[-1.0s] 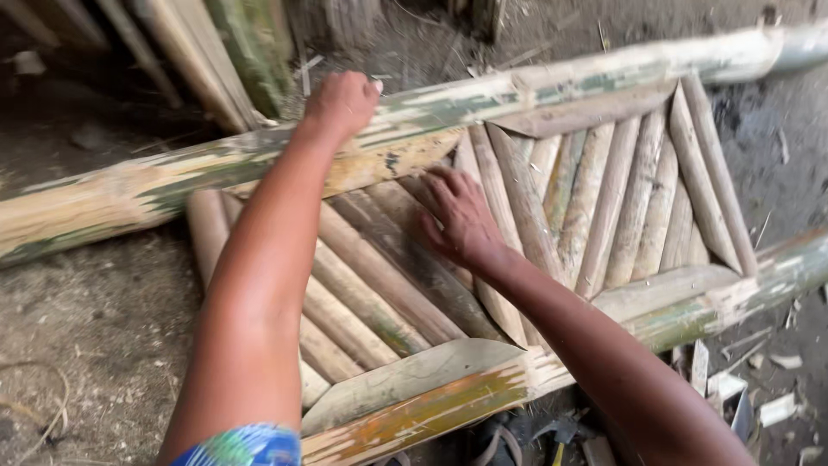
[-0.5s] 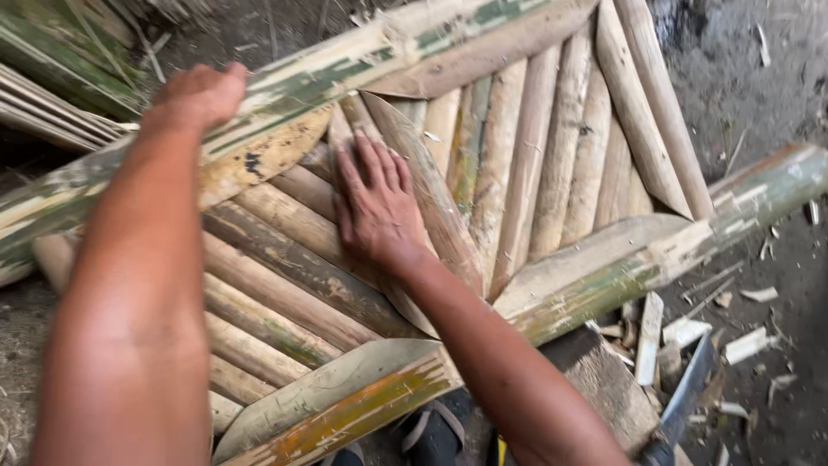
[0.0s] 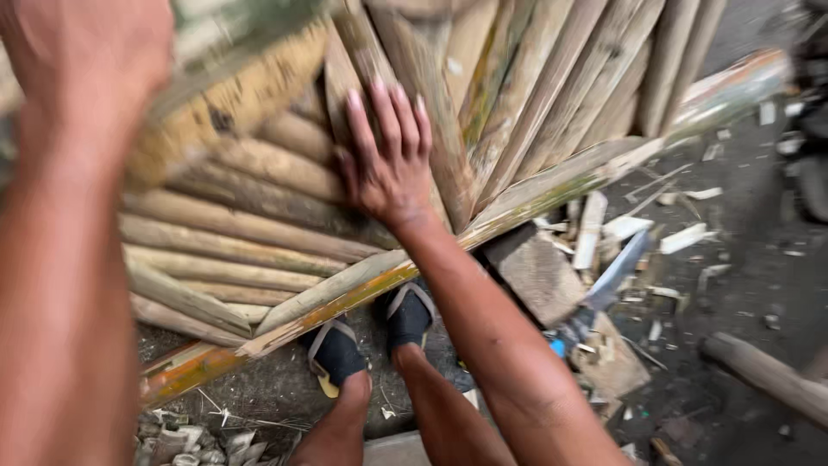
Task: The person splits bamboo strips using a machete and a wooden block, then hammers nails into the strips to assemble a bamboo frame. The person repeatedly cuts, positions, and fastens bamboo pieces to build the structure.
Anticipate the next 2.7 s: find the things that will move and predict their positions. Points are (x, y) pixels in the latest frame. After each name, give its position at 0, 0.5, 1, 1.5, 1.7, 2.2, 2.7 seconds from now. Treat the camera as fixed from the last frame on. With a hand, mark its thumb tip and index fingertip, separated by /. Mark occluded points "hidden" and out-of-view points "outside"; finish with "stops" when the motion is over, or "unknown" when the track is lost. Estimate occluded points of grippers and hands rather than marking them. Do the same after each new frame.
bamboo frame panel with diagonal slats: (395, 136) (486, 408) outside (529, 384) (529, 361) hidden hidden
left hand: outside/(130, 3) outside outside outside (456, 458)/(419, 446) unknown
right hand: (344, 146)/(357, 100) (518, 428)/(581, 406) outside (578, 458)/(611, 420) (589, 439)/(618, 405) unknown

